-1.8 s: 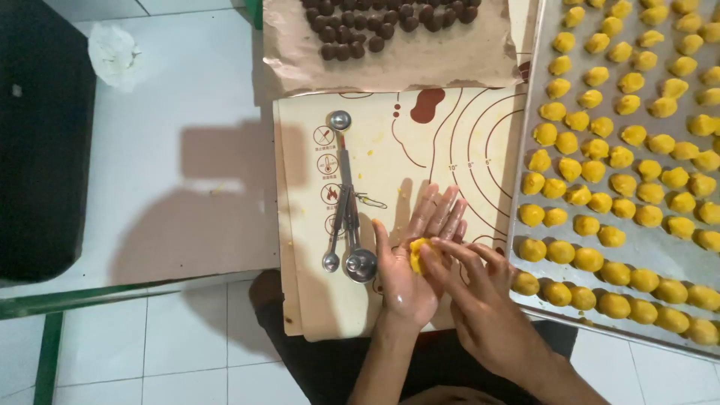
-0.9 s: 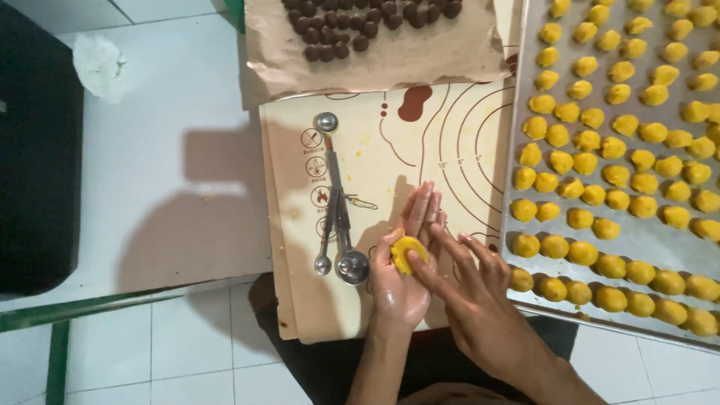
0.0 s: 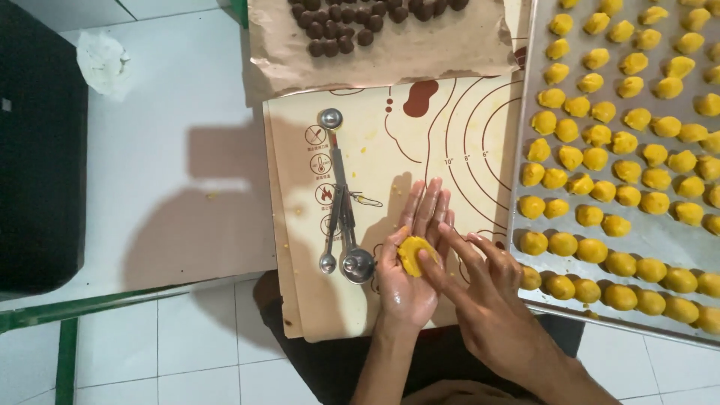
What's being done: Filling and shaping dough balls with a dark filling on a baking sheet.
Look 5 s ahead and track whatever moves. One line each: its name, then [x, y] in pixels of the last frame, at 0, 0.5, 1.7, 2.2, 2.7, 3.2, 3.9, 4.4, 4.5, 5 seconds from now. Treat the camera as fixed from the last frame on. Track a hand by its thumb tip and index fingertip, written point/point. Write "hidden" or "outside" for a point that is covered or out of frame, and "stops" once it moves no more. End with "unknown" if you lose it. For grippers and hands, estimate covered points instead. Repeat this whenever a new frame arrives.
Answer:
left hand: [407, 227]/[419, 183] [412, 226]/[428, 180] [413, 230]/[429, 183] [409, 229]/[423, 182] [414, 231]/[427, 183] [412, 230]/[426, 183] [415, 233]/[432, 186] [396, 232]/[408, 186] stops
right hand: [464, 293]/[422, 257] [465, 298]/[418, 255] [470, 282]/[417, 252] [464, 290]/[417, 266] [469, 303]/[425, 269] [475, 302]/[423, 279] [480, 300]/[425, 270] [463, 222]/[429, 195] [451, 178]/[429, 163] [390, 66]/[368, 27]

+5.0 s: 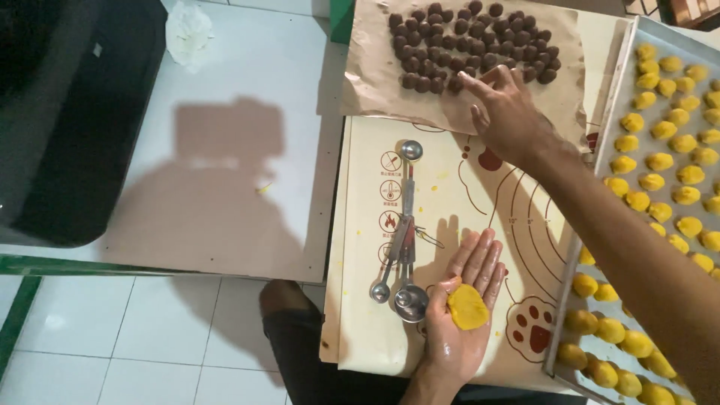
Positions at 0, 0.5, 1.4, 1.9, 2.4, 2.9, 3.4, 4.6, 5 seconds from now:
yellow dough piece: [468, 307] [469, 308] [464, 313] [463, 313] [465, 311] [469, 312] [470, 314] [480, 323] [503, 344]
dark filling ball: [454, 84] [463, 95] hidden hidden [465, 313] [469, 315] [471, 317] [480, 325] [505, 347]
left hand: [458, 277]/[476, 236] [460, 276]/[478, 235] [458, 280]/[478, 239] [459, 279]/[481, 239] [460, 282]/[478, 239] [459, 281]/[480, 240] [472, 291]/[482, 241] [480, 279]/[499, 247] [512, 290]/[550, 270]
right hand: [470, 116]/[460, 76] [454, 107]/[452, 95] [478, 333]/[467, 314] [490, 343]/[470, 315] [515, 345]/[473, 316] [516, 350]/[465, 320] [521, 343]/[473, 319] [523, 341]/[509, 315] [518, 364]/[530, 316]

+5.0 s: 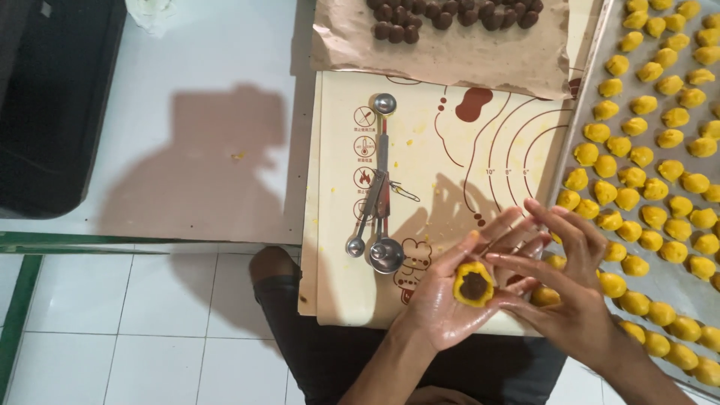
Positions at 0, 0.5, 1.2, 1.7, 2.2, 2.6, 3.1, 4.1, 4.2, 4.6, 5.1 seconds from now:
yellow dough piece: [474, 285] [487, 292] [483, 295] [481, 294] [479, 300] [477, 302] [485, 306] [479, 310] [484, 306] [483, 301] [477, 302]
dark filling ball: [474, 286] [487, 292] [483, 299] [476, 302] [477, 307] [476, 307] hidden hidden hidden hidden hidden
left hand: [481, 231]/[519, 210] [500, 248]/[528, 221] [485, 243]/[526, 229] [471, 236]/[515, 231] [453, 237]/[521, 237] [458, 239]/[517, 242] [477, 246]/[533, 250] [466, 238]/[534, 260] [469, 237]/[532, 257] [454, 236]/[513, 232] [474, 245]/[501, 228]
right hand: [490, 304]/[499, 256] [493, 311]/[505, 265] [490, 305]/[495, 277] [504, 314]/[496, 281] [481, 331]/[479, 285] [482, 327]/[478, 292] [497, 325]/[494, 291] [499, 334]/[485, 301] [510, 328]/[502, 303] [494, 331]/[503, 296] [490, 335]/[492, 300]

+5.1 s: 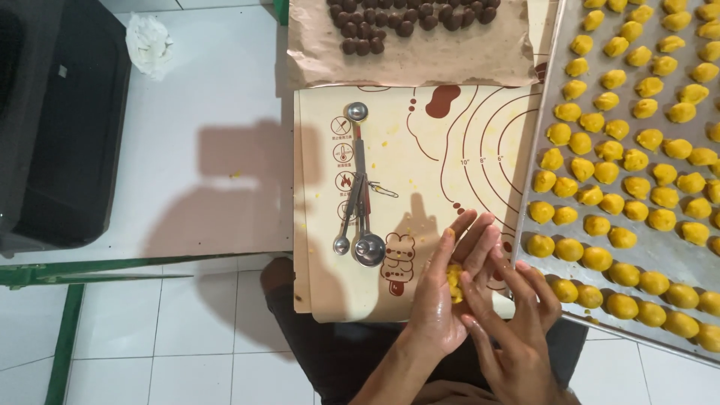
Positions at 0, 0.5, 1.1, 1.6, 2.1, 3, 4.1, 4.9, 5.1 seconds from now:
yellow dough piece: [454, 283] [461, 285] [475, 284] [474, 291] [466, 286] [485, 272] [468, 280] [473, 290] [474, 292]
left hand: [449, 231]/[474, 213] [447, 232]/[490, 218] [464, 234]/[514, 220] [450, 231]/[517, 230] [413, 224]/[479, 212] [488, 270]/[492, 213] [473, 286]/[478, 263] [483, 301]/[490, 273] [487, 288]/[499, 280]
right hand: [467, 313]/[465, 280] [463, 307]/[464, 273] [471, 297]/[478, 257] [483, 311]/[472, 266] [466, 297]/[465, 276] [492, 279]/[484, 257] [496, 294]/[463, 258] [480, 290]/[461, 289] [476, 292]/[465, 279]

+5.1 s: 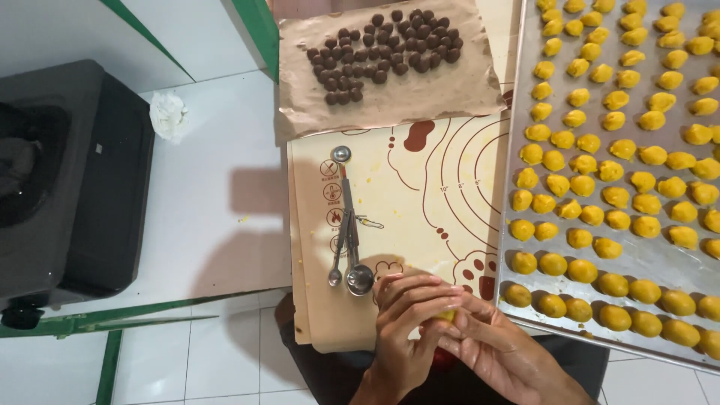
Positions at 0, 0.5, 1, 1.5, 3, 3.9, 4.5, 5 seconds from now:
yellow dough piece: [447, 314] [445, 313] [445, 310] [461, 313] [470, 312] [469, 303] [476, 296] [483, 297]
left hand: [448, 310]/[460, 301] [444, 323]/[468, 300] [452, 307]/[470, 302] [467, 312]/[473, 302] [469, 312]/[484, 298] [476, 312]/[477, 280] [481, 309]/[485, 278] [488, 304]/[494, 291]
right hand: [456, 314]/[446, 302] [461, 309]/[423, 287] [460, 308]/[440, 293] [468, 308]/[445, 284] [479, 302]/[455, 297] [477, 284]/[447, 288] [464, 301]/[431, 270] [479, 300]/[449, 260]

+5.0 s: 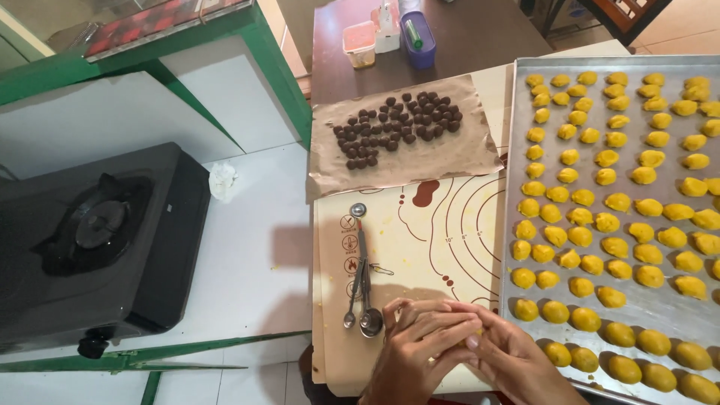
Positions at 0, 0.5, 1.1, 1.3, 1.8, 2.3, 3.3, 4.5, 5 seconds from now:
yellow dough piece: [472, 335] [454, 322] [438, 337] [433, 342] [432, 343] [443, 342] [464, 342] [469, 340] [461, 331]
left hand: [474, 340]/[477, 327] [413, 305]/[441, 266] [374, 295]/[415, 253] [369, 293]/[416, 248] [366, 292]/[422, 247] [385, 285]/[440, 247] [384, 302]/[446, 254] [437, 296]/[468, 269] [423, 302]/[470, 259]
right hand: [471, 338]/[447, 303] [458, 323]/[440, 293] [418, 303]/[432, 270] [434, 392]/[442, 311] [416, 392]/[440, 313] [434, 384]/[441, 306] [457, 346]/[473, 284] [458, 364]/[475, 299] [436, 386]/[446, 293]

